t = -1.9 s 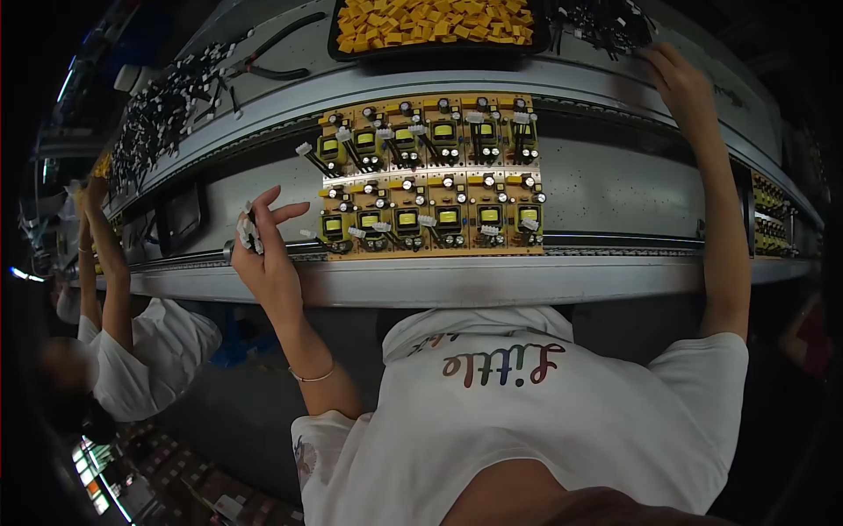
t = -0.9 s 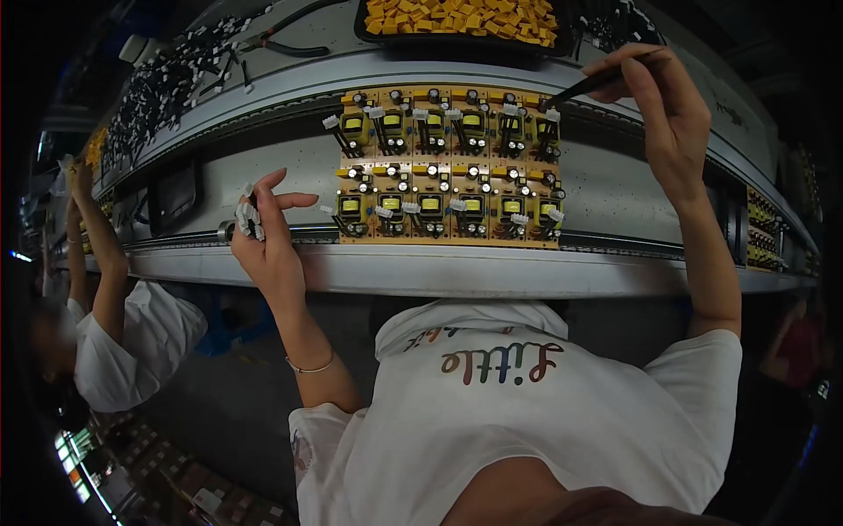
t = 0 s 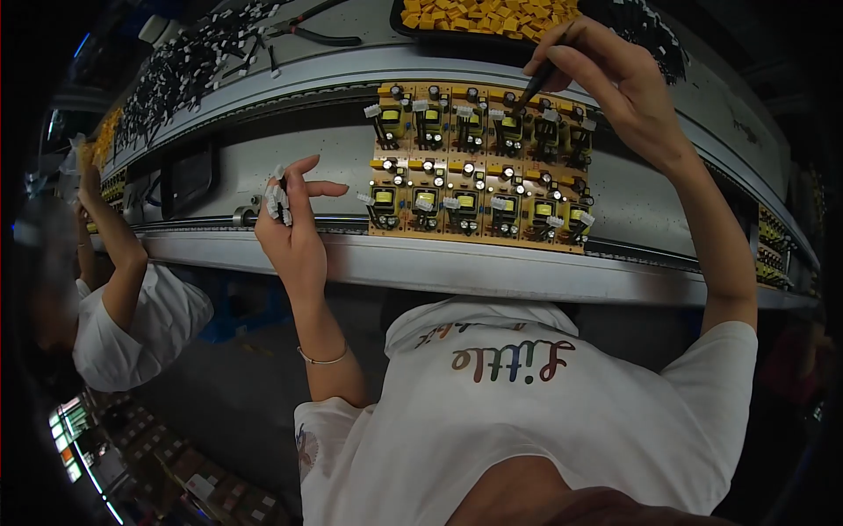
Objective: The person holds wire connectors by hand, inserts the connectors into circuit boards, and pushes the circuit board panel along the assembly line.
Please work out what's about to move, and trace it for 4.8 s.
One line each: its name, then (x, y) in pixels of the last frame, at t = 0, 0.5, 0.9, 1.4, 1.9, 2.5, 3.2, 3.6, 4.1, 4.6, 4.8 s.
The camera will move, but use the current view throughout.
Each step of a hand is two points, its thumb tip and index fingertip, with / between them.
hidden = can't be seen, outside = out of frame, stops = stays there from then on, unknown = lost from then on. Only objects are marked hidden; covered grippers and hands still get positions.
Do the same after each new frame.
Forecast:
black tweezers: (543, 74) (492, 71) (478, 59) (430, 57) (379, 63) (388, 34) (414, 147) (431, 163) (493, 173) (461, 171) (474, 166)
left hand: (291, 173)/(315, 162) (292, 172)/(318, 163) (292, 172)/(316, 161) (294, 173)/(317, 164) (293, 174)/(320, 167) (296, 175)/(315, 164) (308, 176)/(323, 165) stops
right hand: (564, 59)/(544, 57) (521, 52)/(495, 49) (497, 38)/(477, 42) (438, 38)/(423, 45) (388, 52)/(375, 57) (418, 10)/(391, 16) (425, 144)/(407, 139) (449, 145)/(433, 141) (503, 166)/(487, 160) (467, 169)/(456, 159) (501, 165)/(488, 151)

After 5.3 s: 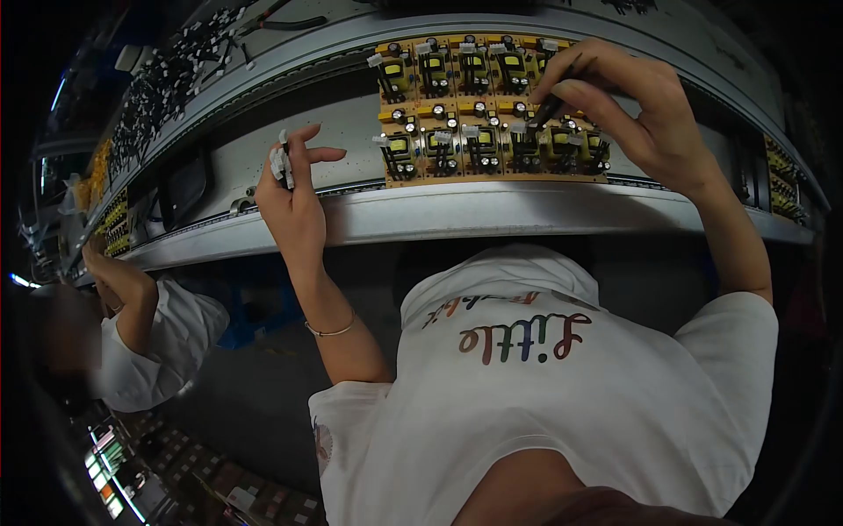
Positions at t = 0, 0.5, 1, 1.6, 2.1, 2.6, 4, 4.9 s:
black tweezers: (553, 100) (612, 102) (662, 106) (679, 186) (528, 260) (525, 236) (698, 209) (768, 268)
yellow circuit board panel: (490, 108) (490, 108) (490, 108) (490, 108) (490, 108) (490, 108) (489, 106) (651, 124)
bunch of black wires with white plugs: (281, 163) (281, 163) (277, 164) (275, 164) (275, 164) (274, 166) (310, 141) (521, 98)
left hand: (295, 136)/(316, 128) (296, 137)/(313, 130) (292, 138)/(310, 131) (292, 138)/(309, 131) (290, 140)/(306, 132) (288, 143)/(304, 134) (337, 131)/(349, 136) (548, 115)/(545, 117)
right hand: (567, 91)/(547, 86) (618, 98)/(599, 91) (673, 104)/(654, 92) (735, 212)/(722, 182) (537, 266)/(546, 258) (535, 245)/(542, 236) (752, 209)/(734, 187) (761, 235)/(733, 225)

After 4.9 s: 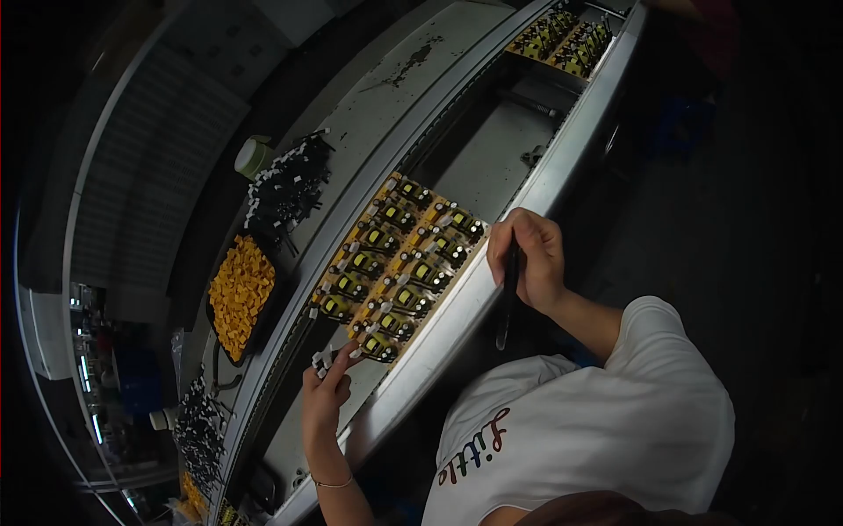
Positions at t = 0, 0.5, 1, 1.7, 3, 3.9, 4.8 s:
black tweezers: (507, 292) (528, 152) (512, 116) (520, 104) (348, 120) (309, 168) (309, 168)
yellow circuit board panel: (398, 266) (455, 106) (470, 62) (479, 49) (451, 115) stops
bunch of black wires with white plugs: (323, 363) (398, 190) (433, 120) (460, 100) (316, 322) (282, 322) (258, 328)
left hand: (342, 355)/(352, 345) (418, 181)/(425, 181) (450, 111)/(455, 115) (475, 90)/(476, 96) (329, 318)/(352, 320) (287, 325)/(308, 309) (274, 333)/(290, 321)
right hand: (526, 218)/(497, 256) (530, 113)/(518, 149) (505, 101)/(500, 136) (520, 85)/(517, 115) (354, 128)/(349, 122) (293, 293)/(290, 292) (292, 291)/(287, 287)

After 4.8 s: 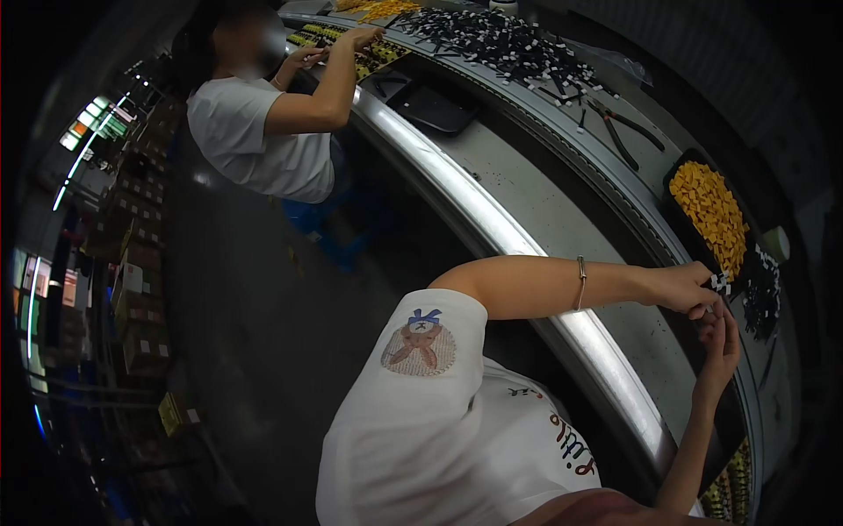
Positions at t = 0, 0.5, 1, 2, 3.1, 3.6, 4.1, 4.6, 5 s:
yellow circuit board panel: (373, 55) (373, 55) (373, 55) (376, 60) (467, 115) (574, 210) (623, 267) stops
bunch of black wires with white plugs: (719, 284) (717, 212) (470, 93) hidden (406, 132) (519, 243) (577, 293) (598, 299) (572, 335)
black wire with white plug: hidden hidden hidden hidden hidden (626, 257) (669, 319) (682, 305) (682, 305)
black wire with white plug: hidden hidden hidden hidden hidden (541, 241) (612, 305) (634, 315) (606, 358)
left hand: (713, 301)/(711, 318) (717, 231)/(723, 247) (478, 91)/(500, 101) unknown
right hand: (720, 320)/(718, 306) (711, 314)/(705, 309) (546, 139)/(541, 145) (385, 72)/(387, 77) (506, 143)/(507, 155) (624, 261)/(624, 276) (664, 318)/(662, 334) (674, 338)/(673, 330) (609, 360)/(613, 349)

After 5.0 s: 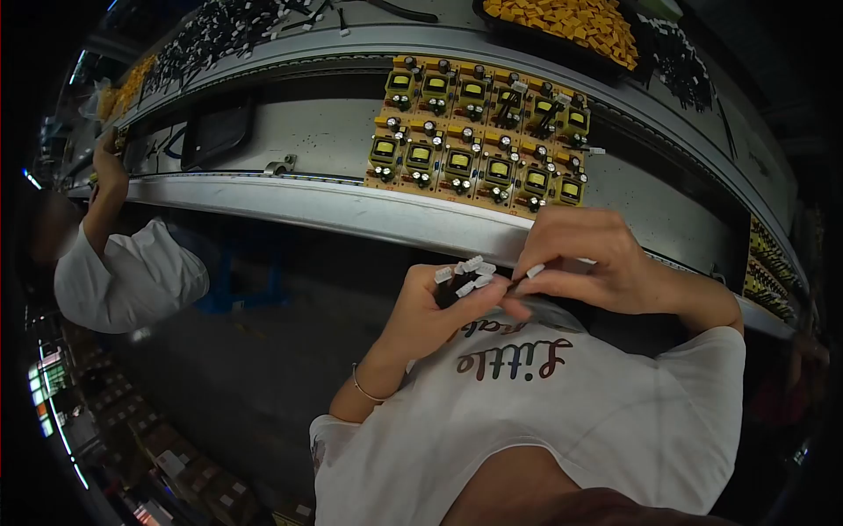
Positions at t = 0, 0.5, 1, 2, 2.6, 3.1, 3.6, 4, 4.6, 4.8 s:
bunch of black wires with white plugs: (465, 277) (464, 274) (450, 271) (450, 275) (505, 291) (467, 268) (462, 265) stops
black wire with white plug: (587, 150) (589, 150) (583, 106) (581, 114) stops
black wire with white plug: (526, 277) (517, 291) (503, 287) (531, 252) (607, 261) (596, 222) stops
left hand: (493, 282)/(505, 272) (494, 309)/(499, 301) (477, 307)/(482, 288) (493, 287)/(497, 276) (532, 303)/(536, 295) (480, 281)/(493, 276) stops
right hand: (529, 281)/(525, 264) (595, 159)/(606, 140) (578, 120)/(590, 110) (534, 261)/(535, 245) (579, 279)/(583, 270) (580, 224)/(588, 218) stops

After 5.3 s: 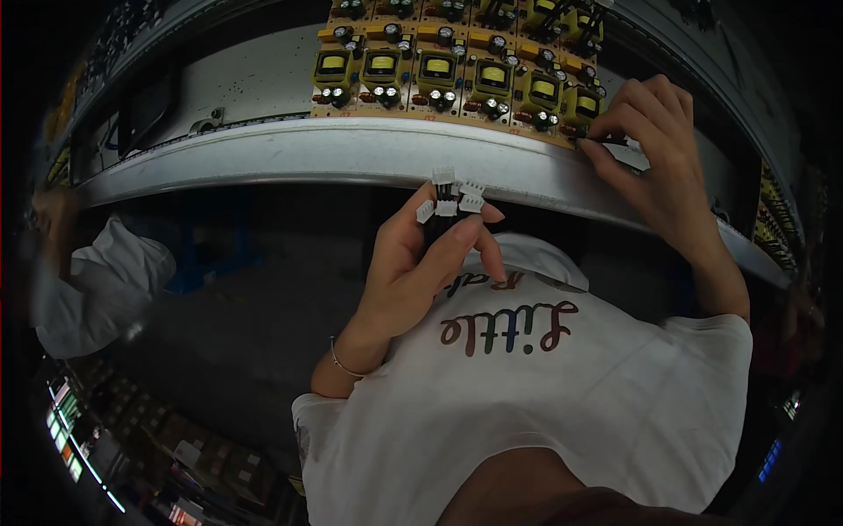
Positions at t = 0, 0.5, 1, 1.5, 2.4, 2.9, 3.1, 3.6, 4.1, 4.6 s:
bunch of black wires with white plugs: (449, 200) (452, 194) (547, 187) (582, 167) (371, 134) (379, 128) (390, 123) (347, 20) outside outside
black wire with white plug: (611, 141) (611, 142) (655, 152) stops
left hand: (470, 221)/(494, 206) (474, 216)/(499, 198) (502, 172)/(541, 127) (519, 144)/(540, 135) (337, 133)/(347, 88) (336, 135)/(348, 86) (340, 135)/(355, 84) (324, 40)/outside (352, 24)/outside (361, 2)/outside
right hand: (596, 139)/(604, 132) (592, 143)/(602, 132) (621, 211)/(644, 102) (657, 250)/(640, 87) (543, 259)/(469, 62) (538, 247)/(450, 60) (532, 244)/(455, 60) (506, 90)/outside (511, 105)/outside (533, 94)/outside

